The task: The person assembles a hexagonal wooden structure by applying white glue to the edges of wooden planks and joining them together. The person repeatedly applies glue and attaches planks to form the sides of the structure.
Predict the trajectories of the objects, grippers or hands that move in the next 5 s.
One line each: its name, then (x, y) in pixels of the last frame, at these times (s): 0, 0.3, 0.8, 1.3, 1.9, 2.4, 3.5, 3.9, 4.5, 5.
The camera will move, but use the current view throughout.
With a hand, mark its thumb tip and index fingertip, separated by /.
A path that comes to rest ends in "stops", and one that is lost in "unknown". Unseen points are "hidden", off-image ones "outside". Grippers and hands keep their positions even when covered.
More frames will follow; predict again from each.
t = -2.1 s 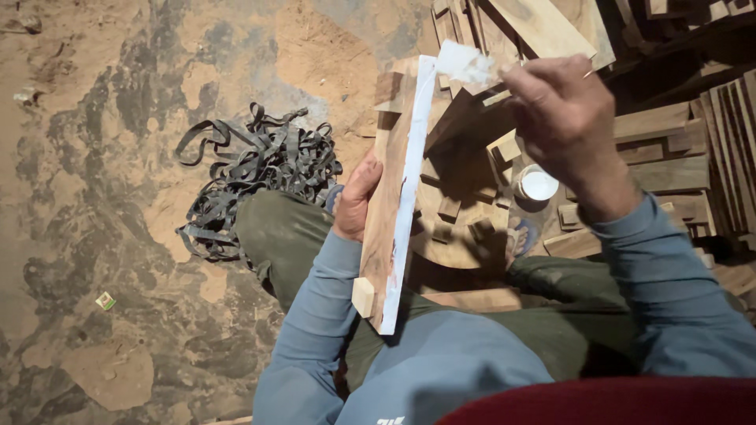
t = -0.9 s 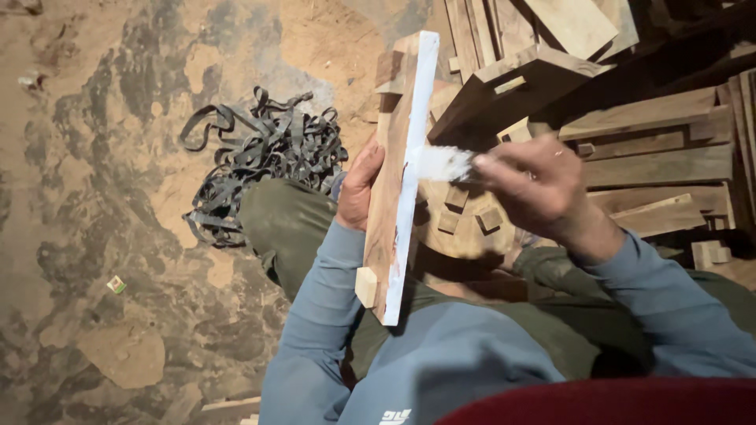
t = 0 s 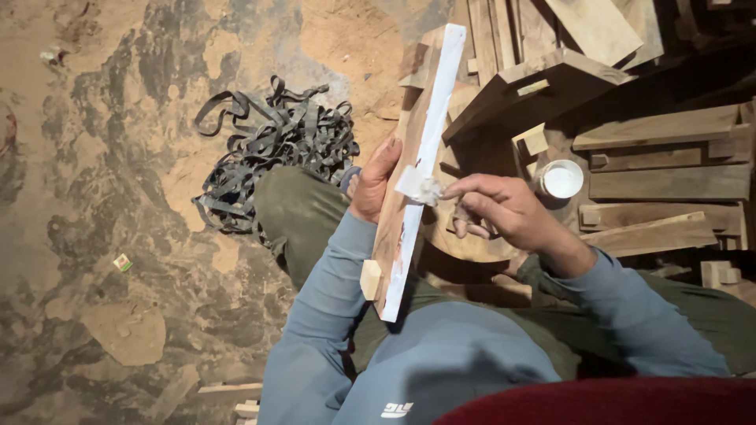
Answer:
wooden plank with two small blocks: (412, 174) (413, 175) (409, 161) (336, 157) (341, 144) (377, 152) (406, 146) (408, 146) (409, 157) (418, 180)
glue brush: (437, 192) (477, 190) (454, 202) (575, 199) (566, 197) (600, 178) (448, 247) (450, 245) (458, 194) (526, 41)
left hand: (396, 139)/(421, 123) (395, 140)/(421, 131) (386, 132)/(412, 127) (322, 133)/(352, 112) (329, 123)/(358, 102) (356, 124)/(380, 133) (386, 122)/(404, 102) (386, 120)/(403, 102) (393, 123)/(414, 108) (408, 141)/(432, 141)
right hand: (477, 199)/(456, 198) (510, 198)/(486, 194) (492, 215)/(481, 197) (581, 206)/(581, 204) (562, 190)/(559, 189) (612, 205)/(597, 186) (489, 261)/(460, 239) (496, 264)/(462, 238) (503, 196)/(466, 200) (546, 82)/(525, 63)

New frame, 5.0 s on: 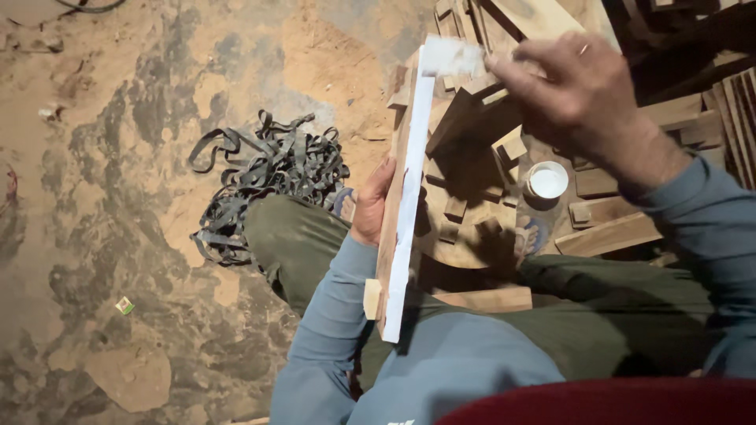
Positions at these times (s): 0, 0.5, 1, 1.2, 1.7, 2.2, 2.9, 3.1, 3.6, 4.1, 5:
wooden plank with two small blocks: (402, 195) (394, 200) (362, 170) (327, 146) (373, 144) (638, 126) (629, 180) (576, 166) (561, 154) (559, 148) (551, 149)
glue brush: (478, 61) (545, 69) (739, 86) (589, 196) (559, 188) hidden hidden hidden hidden hidden hidden
left hand: (389, 159)/(411, 157) (385, 159)/(425, 135) (342, 147)/(367, 163) (309, 149)/(334, 146) (380, 168)/(313, 130) (648, 159)/(639, 125) (517, 140)/(504, 128) (531, 91)/(543, 61) (565, 95)/(582, 77) (556, 105)/(571, 94) (566, 104)/(568, 96)
right hand: (503, 95)/(480, 80) (528, 98)/(536, 71) (685, 142)/(693, 120) (595, 208)/(597, 202) (543, 197)/(543, 188) (541, 188)/(536, 172) (602, 190)/(612, 187) (552, 179)/(564, 175) (534, 174)/(540, 170) (519, 180)/(531, 164) (509, 176)/(517, 163)

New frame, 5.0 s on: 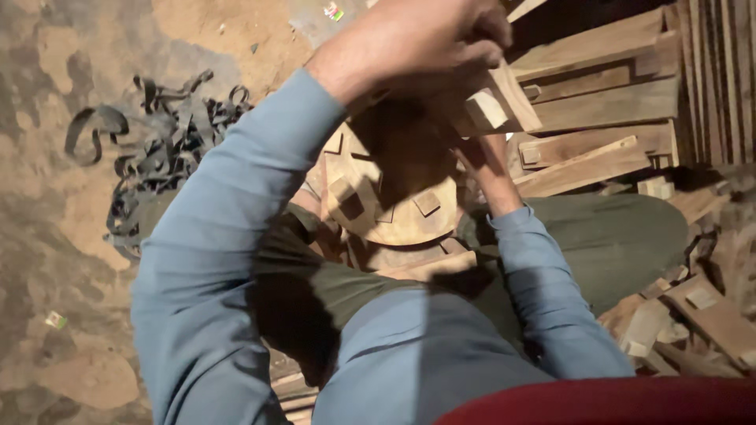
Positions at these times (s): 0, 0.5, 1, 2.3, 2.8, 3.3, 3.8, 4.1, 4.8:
wooden plank with two small blocks: (484, 104) (495, 101) (490, 102) (481, 120) (462, 127) (451, 151) (460, 148) (469, 141) (474, 215)
left hand: (491, 59)/(496, 45) (518, 55)/(515, 35) (508, 57)/(508, 44) (484, 76)/(484, 58) (451, 115)/(450, 84) (447, 135)/(452, 106) (450, 137)/(465, 107) (461, 140)/(470, 108) (306, 193)/(316, 123)
right hand: (446, 129)/(453, 112) (446, 126)/(452, 112) (437, 124)/(450, 101) (439, 145)/(446, 122) (421, 140)/(424, 110) (415, 148)/(423, 126) (423, 155)/(431, 127) (430, 156)/(438, 125) (436, 179)/(438, 156)

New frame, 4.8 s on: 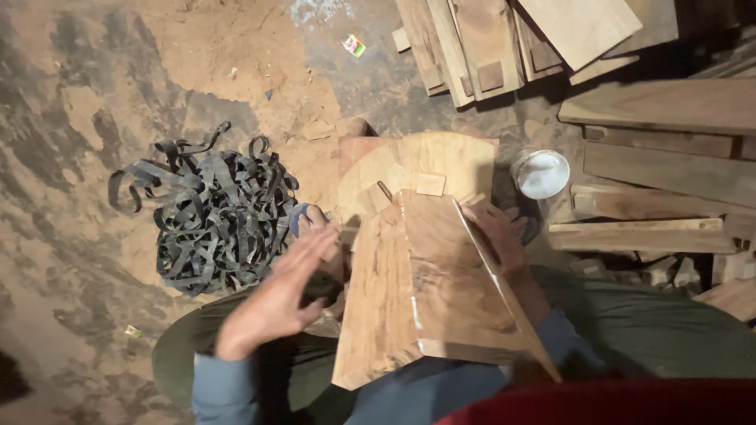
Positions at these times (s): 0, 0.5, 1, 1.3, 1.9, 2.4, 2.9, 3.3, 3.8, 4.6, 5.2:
wooden plank with two small blocks: (508, 295) (513, 281) (511, 291) (525, 275) (522, 291) (503, 301) (491, 310) (491, 314) (515, 318) (515, 318) (502, 321)
left hand: (326, 304)/(334, 229) (381, 279)/(391, 208) (391, 240)/(406, 202) (395, 244)/(407, 201) (396, 238)/(407, 202) (390, 238)/(402, 203) (381, 238)/(395, 202) (383, 240)/(395, 203) (376, 225)/(387, 189) (393, 367)/(364, 272) (485, 339)/(504, 296)
right hand: (471, 237)/(474, 213) (468, 237)/(470, 209) (470, 229)/(468, 208) (479, 221)/(475, 203) (475, 227)/(469, 210) (463, 231)/(461, 210) (537, 278)/(497, 185) (511, 257)/(466, 192) (620, 380)/(516, 275) (563, 412)/(519, 285) (477, 367)/(500, 290)

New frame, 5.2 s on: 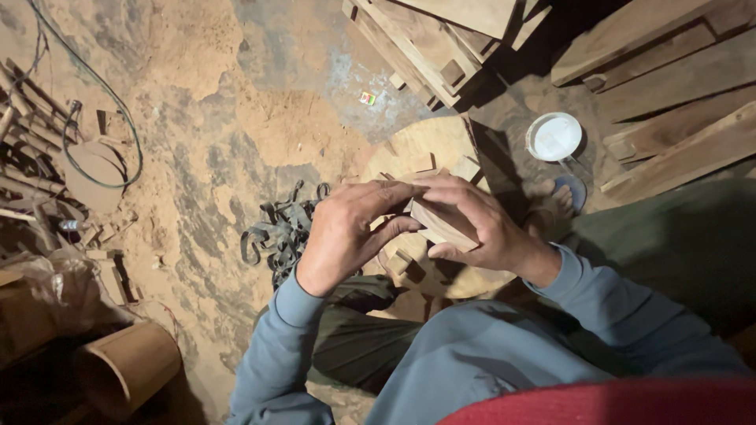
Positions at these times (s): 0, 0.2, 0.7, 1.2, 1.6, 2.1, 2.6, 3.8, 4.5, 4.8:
glue brush: (565, 164) (565, 164) (565, 164) (565, 164) (565, 164) (565, 164) (565, 164) (565, 164) (565, 164) (565, 144)
left hand: (418, 228)/(416, 190) (414, 224)/(416, 188) (415, 221)/(414, 191) (416, 222)/(414, 195) (412, 213)/(415, 185) (403, 226)/(398, 151) (249, 225)/(247, 231) (468, 329)/(443, 319) (326, 302)/(319, 281) (285, 305)/(293, 276)
right hand: (429, 258)/(425, 194) (428, 251)/(428, 195) (429, 249)/(431, 196) (432, 248)/(435, 200) (428, 244)/(431, 189) (453, 269)/(445, 139) outside outside (571, 155)/(586, 140) (553, 148)/(553, 138)

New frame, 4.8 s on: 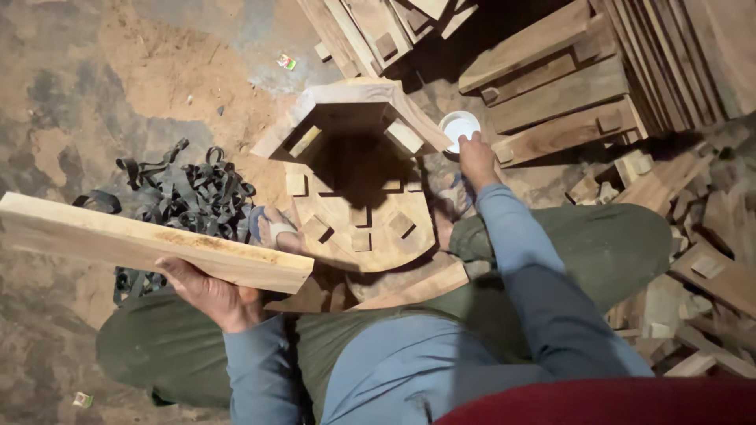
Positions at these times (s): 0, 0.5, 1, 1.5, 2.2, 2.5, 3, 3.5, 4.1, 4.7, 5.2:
glue brush: (468, 142) (467, 142) (469, 147) (509, 115) (216, 212) (269, 276) (342, 346) (342, 349) (281, 243) (299, 267) (249, 140)
light wooden plank: (154, 244) (185, 244) (240, 262) (236, 265) (260, 261) (240, 238) (235, 226) (231, 232) (247, 235) (255, 244) (267, 251)
left hand: (158, 268)/(171, 238) (172, 259)/(204, 243) (217, 263)/(242, 254) (221, 273)/(260, 261) (221, 278)/(245, 216) (204, 254)/(230, 207) (196, 239)/(220, 192) (193, 241)/(223, 200) (212, 250)/(245, 206) (218, 254)/(253, 211) (229, 265)/(260, 205)
right hand: (458, 145)/(458, 137) (467, 141)/(463, 137) (462, 137)/(459, 138) (521, 135)/(512, 121) (276, 235)/(243, 204) (319, 279)/(274, 269) (396, 342)/(349, 337) (388, 331)/(345, 337) (330, 231)/(290, 230) (353, 238)/(309, 253) (324, 156)/(268, 125)

